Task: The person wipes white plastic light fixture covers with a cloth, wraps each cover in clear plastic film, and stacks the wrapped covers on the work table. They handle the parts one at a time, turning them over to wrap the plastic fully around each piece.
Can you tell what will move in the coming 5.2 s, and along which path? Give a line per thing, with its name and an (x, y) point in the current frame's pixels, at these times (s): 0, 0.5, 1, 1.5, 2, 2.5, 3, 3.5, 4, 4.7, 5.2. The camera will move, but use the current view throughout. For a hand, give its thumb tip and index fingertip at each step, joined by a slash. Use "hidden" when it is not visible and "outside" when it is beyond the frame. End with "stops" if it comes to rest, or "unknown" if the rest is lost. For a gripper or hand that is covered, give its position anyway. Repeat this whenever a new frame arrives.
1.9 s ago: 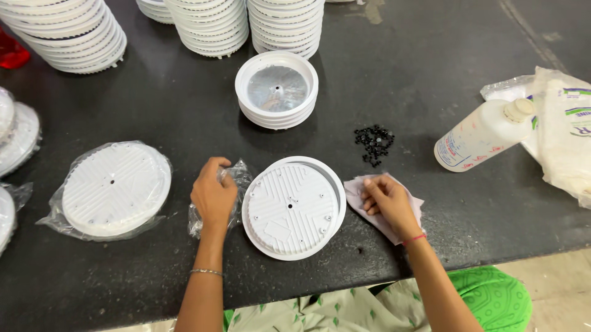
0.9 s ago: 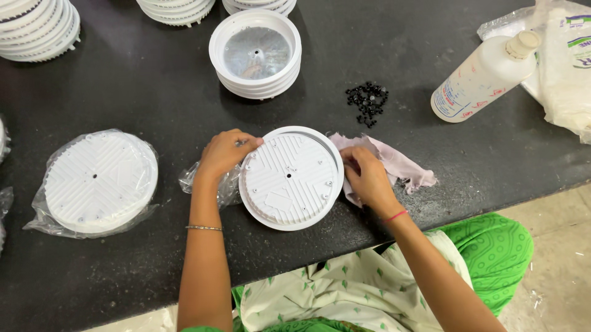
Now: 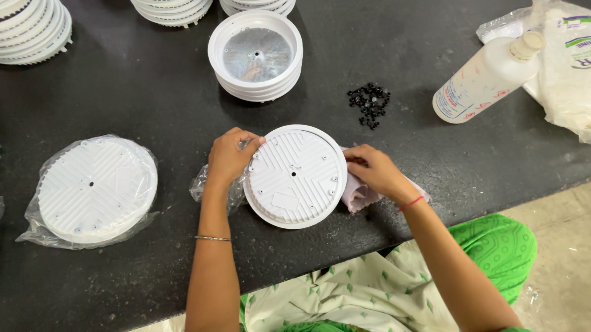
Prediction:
white round light cover: (294, 175) (295, 173) (295, 173) (295, 173) (295, 173) (295, 173) (297, 173) (285, 176) (274, 169) (256, 39) (254, 45)
clear plastic wrap: (220, 186) (221, 191) (224, 186) (228, 185) (222, 186) (218, 188) (220, 199) (218, 199) (209, 195) (216, 171) (217, 168)
small black plug: hidden (365, 120) (304, 160) (299, 168) (300, 168) (295, 169) (291, 170) (287, 171) (270, 172) hidden hidden
left hand: (263, 140)/(259, 140) (260, 136)/(256, 136) (256, 137)/(254, 136) (257, 137)/(254, 135) (249, 141)/(246, 136) (245, 145)/(240, 138) (247, 167)/(244, 161) (241, 158)/(240, 159) (225, 136)/(229, 138) (213, 127)/(210, 128) (212, 125)/(208, 125)
right hand: (350, 164)/(343, 154) (368, 125)/(371, 118) (316, 161)/(310, 153) (305, 171)/(299, 165) (302, 170)/(277, 128) (306, 172)/(276, 132) (301, 168)/(279, 124) (330, 166)/(328, 152) (320, 160)/(310, 152) (284, 74)/(267, 67) (276, 159)/(268, 145)

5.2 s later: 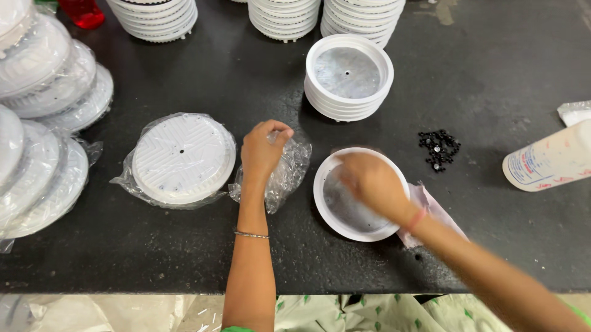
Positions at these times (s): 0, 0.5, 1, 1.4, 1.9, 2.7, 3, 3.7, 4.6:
white round light cover: (360, 195) (372, 174) (363, 200) (358, 201) (360, 201) (362, 199) (363, 199) (365, 200) (372, 192)
clear plastic wrap: (282, 171) (291, 168) (297, 211) (292, 211) (296, 210) (298, 210) (298, 210) (298, 211) (301, 204)
small black plug: hidden hidden hidden (429, 162) (422, 170) (371, 194) (370, 195) (369, 196) (374, 195)
left hand: (291, 131)/(286, 131) (301, 134)/(298, 124) (337, 172)/(332, 176) (335, 173)/(324, 178) (337, 172)/(327, 178) (340, 172)/(328, 176) (341, 172)/(328, 176) (341, 172)/(329, 177) (347, 176)/(346, 164)
right hand: (341, 178)/(337, 163) (387, 204)/(388, 187) (418, 193)/(411, 185) (433, 166)/(435, 159) (426, 176)/(428, 167) (379, 198)/(375, 189) (377, 200)/(371, 191) (372, 198)/(367, 148) (404, 158)/(392, 154)

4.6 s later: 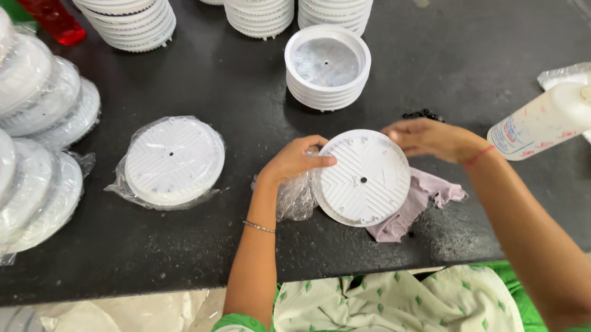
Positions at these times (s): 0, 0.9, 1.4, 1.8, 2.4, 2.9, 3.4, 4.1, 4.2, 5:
white round light cover: (363, 178) (333, 49) (324, 55) stops
white round light cover: (173, 158) (173, 158) (173, 158) (173, 158) (173, 158) (173, 158) (173, 158) (173, 158) (173, 158) (298, 177)
clear plastic wrap: (294, 196) (291, 169) (274, 142) (278, 194) (136, 312) hidden hidden hidden hidden hidden
clear plastic wrap: (168, 164) (168, 164) (168, 164) (168, 164) (168, 164) (168, 164) (168, 164) (168, 164) (168, 164) (296, 181)
pale pink cloth: (411, 203) (411, 203) (411, 203) (411, 203) (411, 203) (411, 203) (411, 203) (411, 203) (411, 203) (430, 189)
left hand: (335, 163)/(334, 152) (289, 121)/(291, 123) (282, 115)/(258, 98) (283, 199)/(279, 181) (133, 314)/(116, 302) (147, 274)/(147, 270) (169, 257)/(167, 249) (90, 326)/(64, 327) (89, 274)/(65, 274) (297, 153)/(282, 133)
right hand: (389, 140)/(378, 138) (337, 86)/(335, 77) (343, 167)/(344, 133) (371, 210)/(364, 180) (385, 204)/(384, 182) (394, 208)/(391, 193) (400, 204)/(398, 184) (378, 208)/(378, 185) (371, 207)/(371, 184) (370, 191)/(368, 180)

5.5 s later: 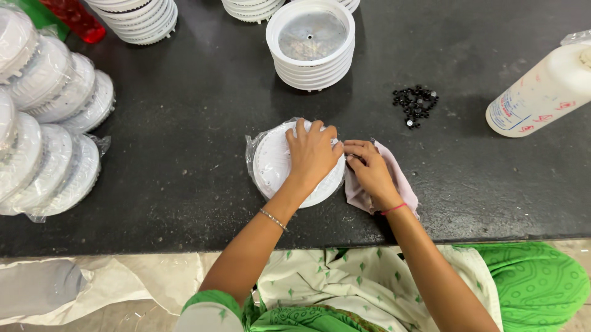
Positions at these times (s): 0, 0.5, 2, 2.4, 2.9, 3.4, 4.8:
white round light cover: (297, 163) (278, 164) (304, 166) (309, 168) (312, 169) (317, 165) (364, 150)
clear plastic wrap: (293, 163) (277, 164) (311, 163) (316, 163) (344, 144) (328, 159) (294, 136)
left hand: (338, 145)/(333, 136) (298, 129)/(297, 130) (324, 126)/(323, 129) (334, 137)/(331, 139) (272, 131)/(261, 125) (265, 139)/(273, 145) (280, 116)/(282, 116)
right hand: (350, 158)/(342, 150) (317, 155)/(310, 135) (360, 152)/(353, 138) (364, 149)/(355, 126) (376, 136)/(376, 137) (361, 145)/(360, 151) (414, 128)/(419, 120)

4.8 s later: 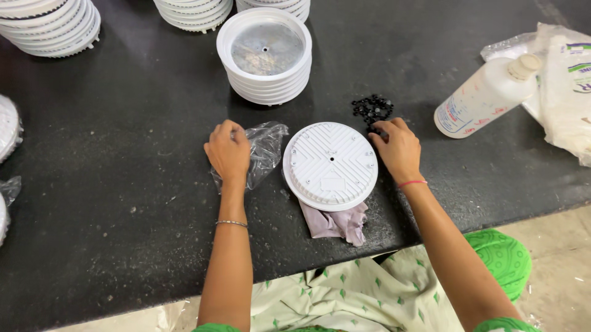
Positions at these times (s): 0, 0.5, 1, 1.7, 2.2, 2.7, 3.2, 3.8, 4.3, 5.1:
white round light cover: (331, 163) (331, 163) (331, 163) (331, 163) (331, 163) (331, 163) (390, 175) (277, 28) (262, 39) (266, 42)
white round light cover: hidden (329, 206) (329, 206) (329, 206) (329, 206) (329, 206) (329, 206) (329, 206) (329, 206) (333, 158)
clear plastic wrap: (255, 152) (256, 159) (261, 161) (259, 187) (258, 190) (263, 189) (258, 184) (263, 181) (262, 181) (258, 174)
small black plug: (370, 130) (353, 131) (335, 157) (337, 157) (336, 157) (336, 157) (392, 167) hidden hidden hidden
left hand: (237, 132)/(239, 132) (247, 130)/(236, 124) (256, 128)/(245, 120) (277, 164)/(276, 145) (278, 166)/(276, 147) (278, 165)/(285, 148) (264, 160)/(278, 146) (268, 153)/(269, 136) (268, 153)/(267, 136) (259, 147)/(259, 130)
right hand: (372, 135)/(376, 127) (358, 140)/(357, 131) (342, 159)/(336, 153) (340, 158)/(328, 111) (343, 160)/(325, 121) (352, 150)/(354, 113) (442, 172)/(433, 169) (300, 72)/(295, 61) (279, 82)/(273, 66) (323, 184)/(327, 172)

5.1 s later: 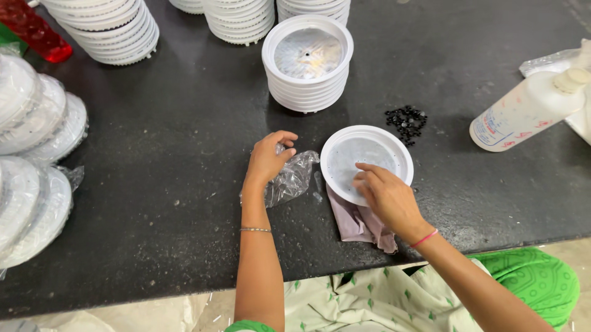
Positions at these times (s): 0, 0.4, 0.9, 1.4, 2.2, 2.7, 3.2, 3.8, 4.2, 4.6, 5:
white round light cover: (367, 165) (396, 120) (347, 188) (347, 187) (347, 186) (350, 185) (348, 186) (350, 185) (351, 187) (350, 185) (363, 176)
clear plastic wrap: (290, 178) (288, 176) (293, 196) (299, 195) (301, 194) (301, 194) (301, 195) (300, 195) (304, 197) (301, 195) (298, 194)
small black plug: hidden hidden hidden (409, 147) (405, 159) (360, 175) (352, 180) (352, 180) (352, 180) (352, 181) (360, 180)
left hand: (293, 152)/(293, 136) (296, 146)/(296, 133) (319, 158)/(316, 167) (319, 160)/(314, 168) (320, 158)/(315, 167) (322, 156)/(316, 166) (324, 156)/(317, 165) (324, 155)/(317, 165) (325, 158)/(317, 168) (327, 164)/(318, 162) (327, 151)/(328, 141)
right hand: (355, 190)/(359, 179) (421, 122)/(416, 126) (410, 164)/(406, 160) (415, 150)/(414, 146) (410, 164)/(414, 156) (368, 180)/(365, 170) (357, 187)/(353, 177) (354, 178)/(347, 133) (355, 188)/(340, 136) (360, 170)/(363, 127) (415, 168)/(399, 163)

